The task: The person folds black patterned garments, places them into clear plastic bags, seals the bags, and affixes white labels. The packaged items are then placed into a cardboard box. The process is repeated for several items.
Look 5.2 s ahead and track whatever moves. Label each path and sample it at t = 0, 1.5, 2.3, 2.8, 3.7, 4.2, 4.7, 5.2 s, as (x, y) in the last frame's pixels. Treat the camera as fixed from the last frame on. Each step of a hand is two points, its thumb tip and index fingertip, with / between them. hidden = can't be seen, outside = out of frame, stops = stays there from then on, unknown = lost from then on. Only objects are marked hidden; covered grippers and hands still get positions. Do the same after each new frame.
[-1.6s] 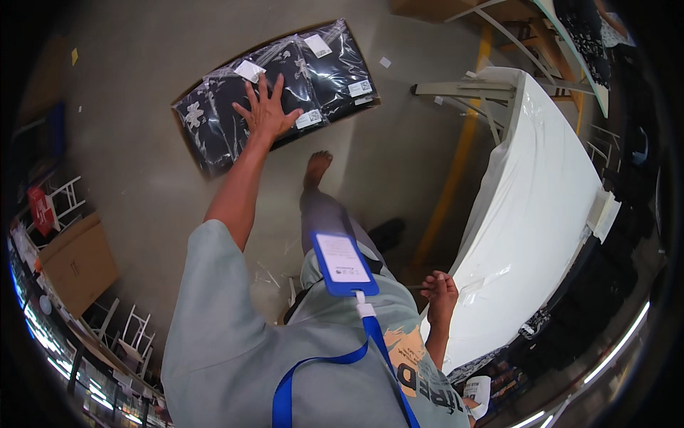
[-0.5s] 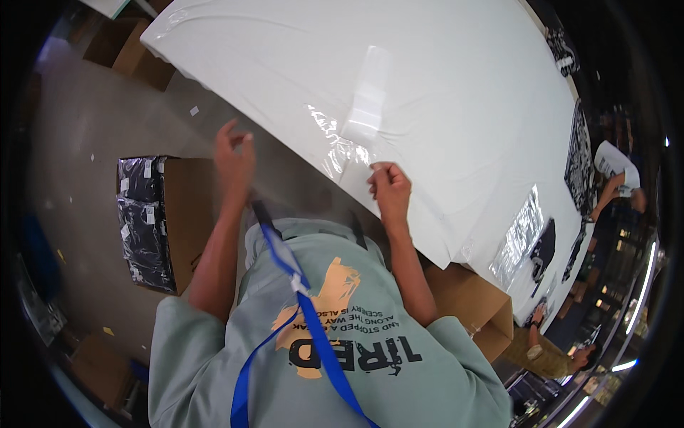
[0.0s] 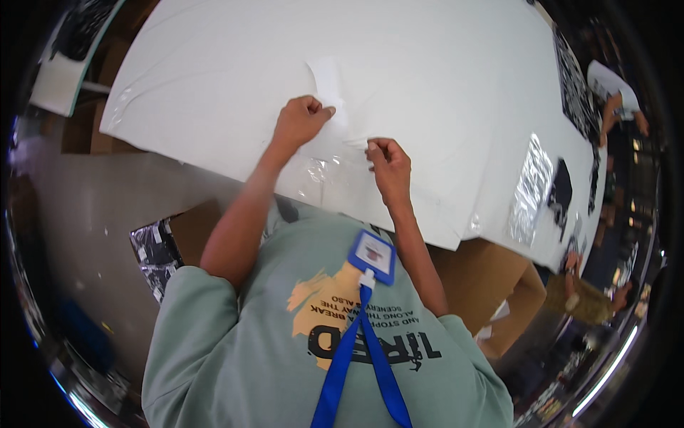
white QR-code label strip: (329, 91) (347, 135) (352, 141) (347, 140) (333, 133) (334, 130) (339, 124) (351, 120)
blank white label backing paper: hidden (404, 119) (400, 125) (399, 140) (508, 292) (501, 311) stops
left hand: (333, 109)/(317, 119) (374, 119)/(371, 124) (370, 132)/(364, 133) (369, 126)/(371, 128) (352, 112)/(354, 112) (357, 92)/(354, 92) (322, 121)/(330, 96) (315, 158)/(308, 122)
right hand: (369, 143)/(368, 142) (412, 118)/(411, 119) (391, 118)/(396, 104) (393, 126)/(396, 133) (546, 298)/(544, 295) (504, 321)/(504, 322) (477, 255)/(479, 252) (358, 145)/(363, 137)

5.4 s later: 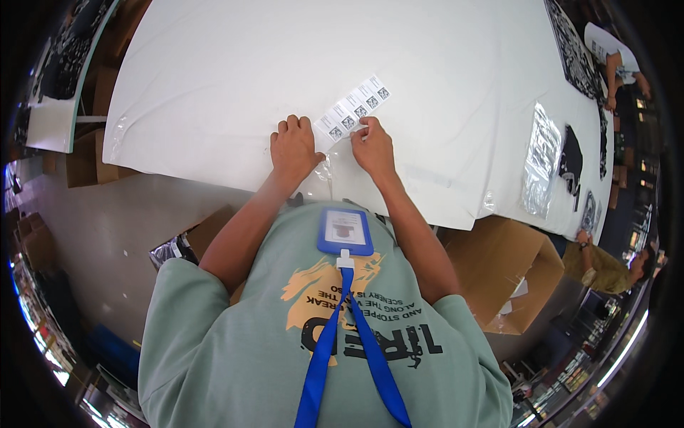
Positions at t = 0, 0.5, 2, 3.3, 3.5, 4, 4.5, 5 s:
white QR-code label strip: (349, 111) (352, 111) (335, 118) outside stops
left hand: (320, 157)/(306, 129) (326, 146)/(315, 135) (309, 111)/(295, 90) outside (229, 11)/(229, 14) (272, 155)/(274, 127) (268, 167)/(278, 145) (262, 160)/(274, 138)
right hand: (354, 133)/(363, 121) (350, 136)/(361, 119) (347, 129)/(344, 117) (387, 173)/(404, 157) (396, 176)/(415, 162) (416, 172)/(436, 169) (414, 167)/(433, 166) (414, 163)/(431, 162)

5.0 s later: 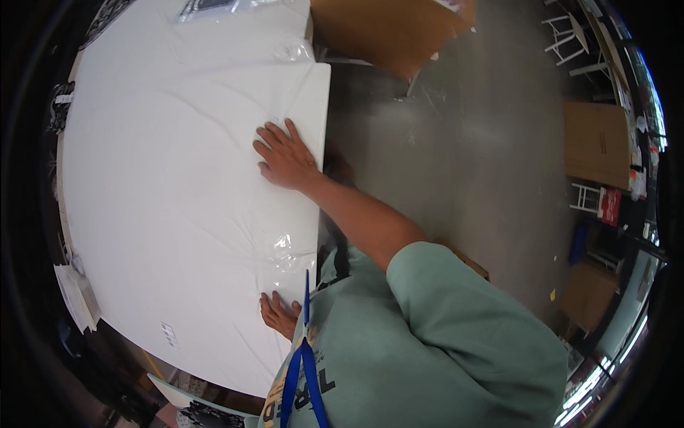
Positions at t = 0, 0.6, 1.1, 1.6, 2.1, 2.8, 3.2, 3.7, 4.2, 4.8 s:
bunch of clear plastic bags: (219, 6) (219, 6) (219, 6) (219, 6) outside outside outside outside outside (101, 120)
left hand: (293, 301)/(273, 294) (300, 300)/(280, 293) (301, 301)/(282, 294) (283, 272)/(270, 282) (281, 266)/(274, 280) (283, 266)/(273, 280) (284, 263)/(273, 276) (283, 258)/(271, 271) (278, 232)/(266, 249) (300, 297)/(289, 316)
right hand: (264, 164)/(260, 144) (269, 161)/(263, 139) (272, 161)/(264, 139) outside outside outside outside outside unknown

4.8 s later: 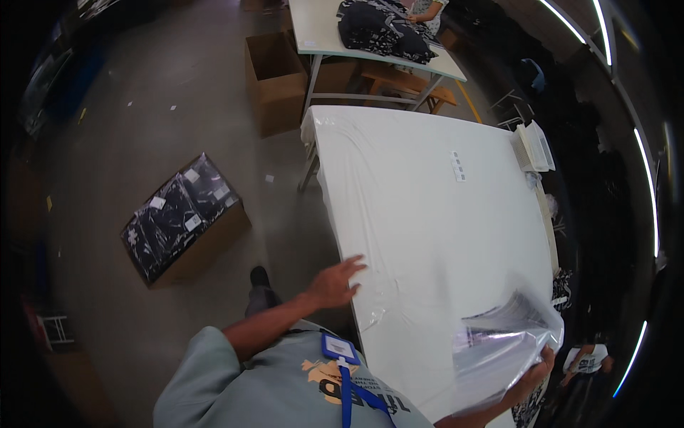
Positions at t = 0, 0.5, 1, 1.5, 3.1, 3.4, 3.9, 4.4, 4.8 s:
bunch of clear plastic bags: (504, 348) (471, 272) (460, 158) (429, 102) (462, 99) (462, 99) (458, 93) (453, 89) (448, 84)
white garment hang tag: hidden hidden hidden (394, 16) (398, 30) (396, 24) (391, 24) (397, 25) (400, 25)
left hand: (354, 285)/(358, 265) (254, 208)/(248, 188) (223, 165)/(217, 153) (270, 21)/(267, 24) (391, 28)/(402, 30) (388, 20)/(403, 26) (384, 22)/(397, 25) (379, 19)/(385, 20) (394, 24)/(399, 22)
right hand: (545, 346)/(544, 331) (523, 265)/(532, 253) (502, 140)/(515, 140) (459, 78)/(474, 84) (486, 85)/(494, 92) (487, 85)/(494, 91) (482, 78)/(490, 84) (477, 73)/(486, 80) (471, 68)/(482, 76)

